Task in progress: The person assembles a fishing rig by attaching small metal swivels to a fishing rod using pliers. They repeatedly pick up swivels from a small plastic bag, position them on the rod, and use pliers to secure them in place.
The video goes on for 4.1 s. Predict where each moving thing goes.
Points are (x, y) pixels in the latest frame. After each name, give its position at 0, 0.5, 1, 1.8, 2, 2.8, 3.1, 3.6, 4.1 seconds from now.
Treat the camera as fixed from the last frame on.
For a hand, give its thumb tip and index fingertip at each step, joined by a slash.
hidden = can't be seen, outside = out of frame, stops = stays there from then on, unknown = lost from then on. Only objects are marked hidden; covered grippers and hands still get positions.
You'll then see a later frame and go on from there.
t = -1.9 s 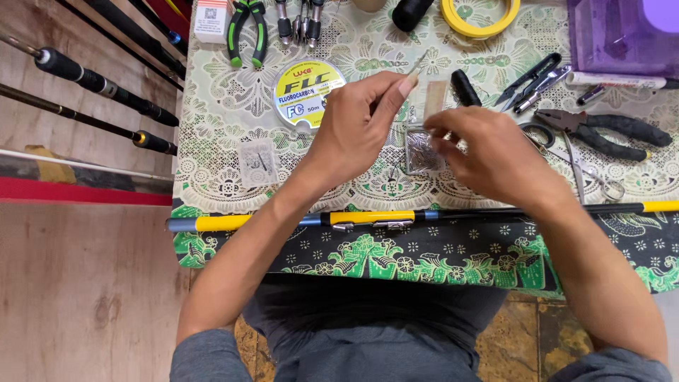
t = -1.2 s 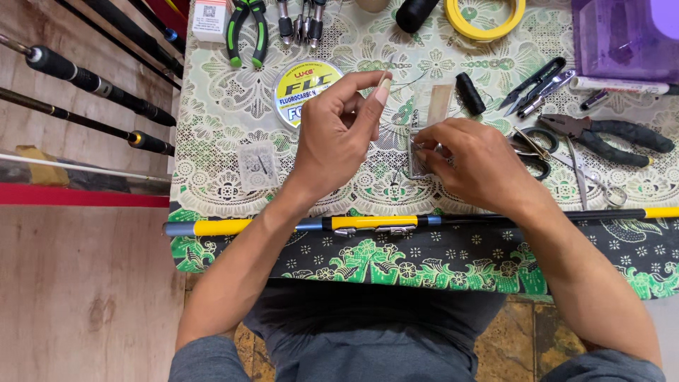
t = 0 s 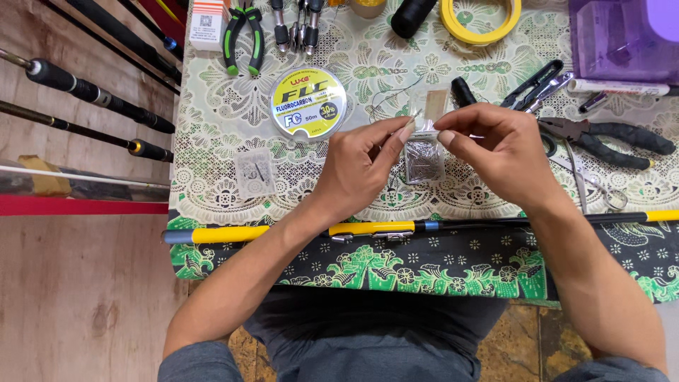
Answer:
short thin wire rig piece: (416, 118) (429, 130) (436, 135) (441, 135) (441, 134) hidden hidden hidden hidden
left hand: (402, 132)/(418, 122) (417, 146)/(428, 134) (412, 153)/(435, 132) (416, 151)/(433, 132) (415, 151)/(433, 131) (426, 169)/(441, 154) (426, 170)/(443, 151) (421, 165)/(441, 149) (435, 174)/(445, 155)
right hand: (444, 137)/(440, 124) (446, 138)/(456, 120) (441, 142)/(460, 134) (473, 126)/(478, 128) (471, 130)/(473, 129) (445, 161)/(442, 145) (444, 160)/(440, 149) (450, 157)/(444, 158) (460, 160)/(450, 165)

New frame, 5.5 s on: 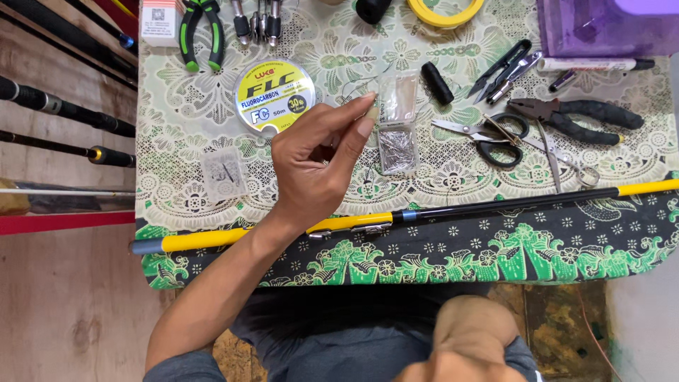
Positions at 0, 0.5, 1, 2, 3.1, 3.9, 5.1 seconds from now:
black-handled combination pliers: (573, 116) (573, 116) (573, 116) (573, 116) (518, 223) (473, 243) (471, 258)
short thin wire rig piece: (377, 97) (380, 99) (378, 97) (392, 106) (406, 218) (403, 222) (407, 225)
left hand: (369, 125)/(366, 99) (371, 125)/(369, 99) (371, 124)/(370, 100) (385, 136)/(385, 109) (392, 229)/(390, 221) (388, 234)/(390, 226) (383, 230)/(393, 234)

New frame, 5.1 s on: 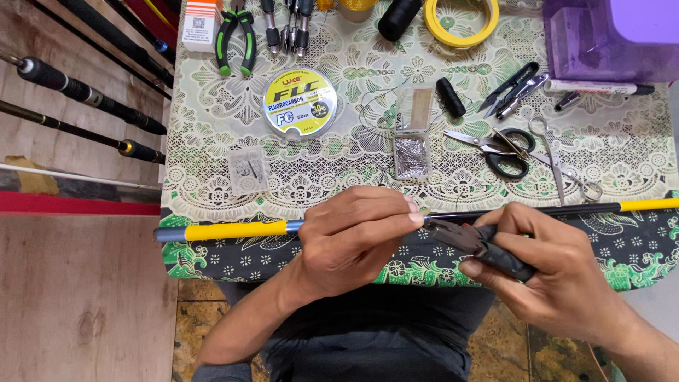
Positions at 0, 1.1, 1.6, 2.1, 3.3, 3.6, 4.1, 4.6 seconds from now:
black-handled combination pliers: (486, 246) (478, 244) (475, 244) (481, 243) (534, 223) (528, 222) (491, 216) (437, 242)
small clear plastic bag of swivels: (248, 170) (248, 170) (248, 170) (248, 170) (248, 170) (253, 167) (261, 163) (354, 224)
left hand: (407, 217)/(417, 219) (401, 212)/(413, 213) (404, 213)/(415, 214) (411, 216)/(427, 214) outside/(417, 369) (289, 141)/(277, 134) (285, 163)/(260, 149) (375, 197)/(382, 199)
right hand: (463, 266)/(495, 270) (453, 263)/(477, 265) (450, 263)/(477, 265) (489, 261)/(459, 235) (555, 229)/(511, 225) (546, 232)/(506, 226) (498, 221)/(477, 219) (430, 253)/(432, 230)

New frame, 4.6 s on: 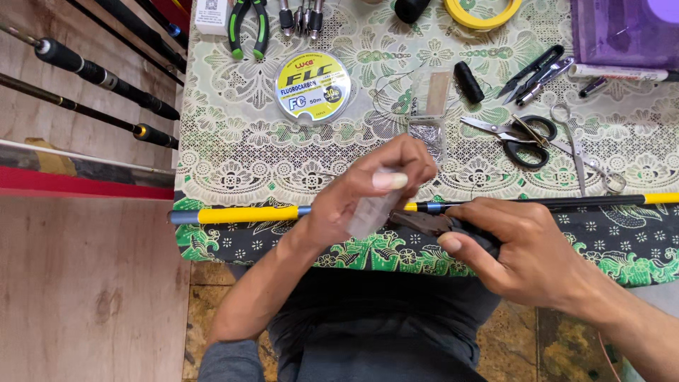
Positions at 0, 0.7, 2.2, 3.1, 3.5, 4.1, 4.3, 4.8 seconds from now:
black-handled combination pliers: (454, 231) (467, 213) (476, 224) (499, 192) (496, 195) (494, 197) (485, 202) (474, 211)
small clear plastic bag of swivels: (373, 207) (413, 159) (261, 154) stops
short thin wire rig piece: hidden hidden (431, 192) hidden hidden hidden hidden (412, 197)
left hand: (396, 179)/(401, 183) (431, 146)/(414, 141) (420, 194)/(420, 194) (358, 230)/(353, 223) (345, 234)/(348, 228) (353, 244)/(352, 227) (357, 223)/(349, 201) (399, 202)/(391, 177)
right hand: (447, 241)/(449, 219) (441, 212)/(447, 203) (454, 243)/(489, 255) (475, 204)/(501, 217) (472, 206)/(508, 225) (471, 209)/(503, 223) (462, 214)/(495, 221) (452, 222)/(499, 232)

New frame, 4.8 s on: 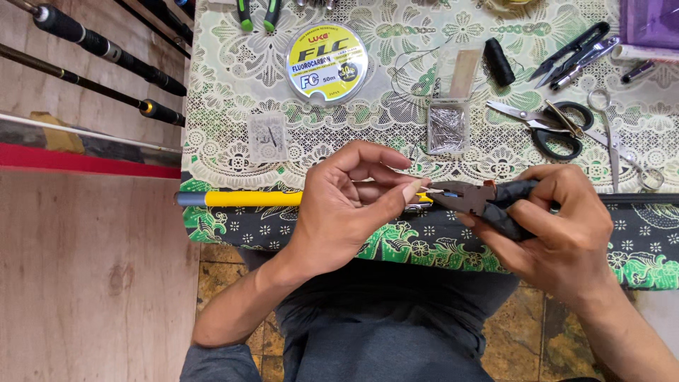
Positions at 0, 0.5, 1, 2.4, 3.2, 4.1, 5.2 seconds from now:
black-handled combination pliers: (493, 204) (497, 204) (500, 204) (498, 212) (487, 222) (484, 215) (655, 144)
short thin wire rig piece: (428, 188) (424, 186) (425, 191) (434, 194) (433, 187) (430, 174) hidden
left hand: (415, 194)/(407, 167) (417, 189)/(407, 160) (414, 185)/(407, 166) (424, 203)/(420, 178) (425, 200)/(419, 173) (423, 173)/(416, 152) (373, 94)/(383, 82)
right hand: (469, 214)/(520, 228) (469, 211)/(528, 233) (477, 195)/(532, 231) (473, 225)/(524, 239) (466, 236)/(489, 241) (463, 232)/(482, 245) (623, 151)/(643, 190)

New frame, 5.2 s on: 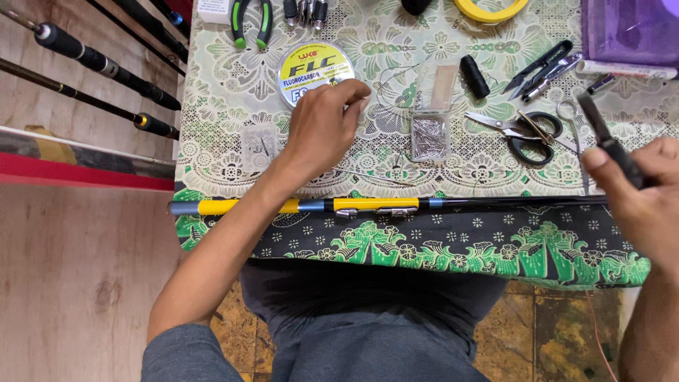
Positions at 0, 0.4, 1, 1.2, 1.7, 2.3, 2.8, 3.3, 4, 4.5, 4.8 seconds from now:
black-handled combination pliers: (613, 146) (636, 105) (629, 105) stops
thin wire leader: (390, 180) (390, 180) hidden hidden hidden hidden (405, 100) (428, 77) (437, 88) (438, 100) (445, 103)
left hand: (361, 105)/(369, 94) (382, 164)/(379, 142) (365, 173)/(376, 177) (364, 170)/(377, 171) (379, 185)/(385, 178) (376, 176)/(379, 167) (383, 99)/(406, 91) (420, 82)/(430, 73) (422, 107)/(438, 89) (422, 116)/(440, 99) (418, 118)/(444, 99)
right hand: (591, 156)/(611, 192) (614, 115)/(655, 152) (613, 94)/(625, 95) (537, 105)/(549, 98) (434, 146)/(431, 134) (432, 141)/(427, 127) (436, 126)/(426, 120) (435, 131)/(430, 122) (454, 101)/(452, 77) (449, 114)/(458, 99) (446, 110)/(469, 105)

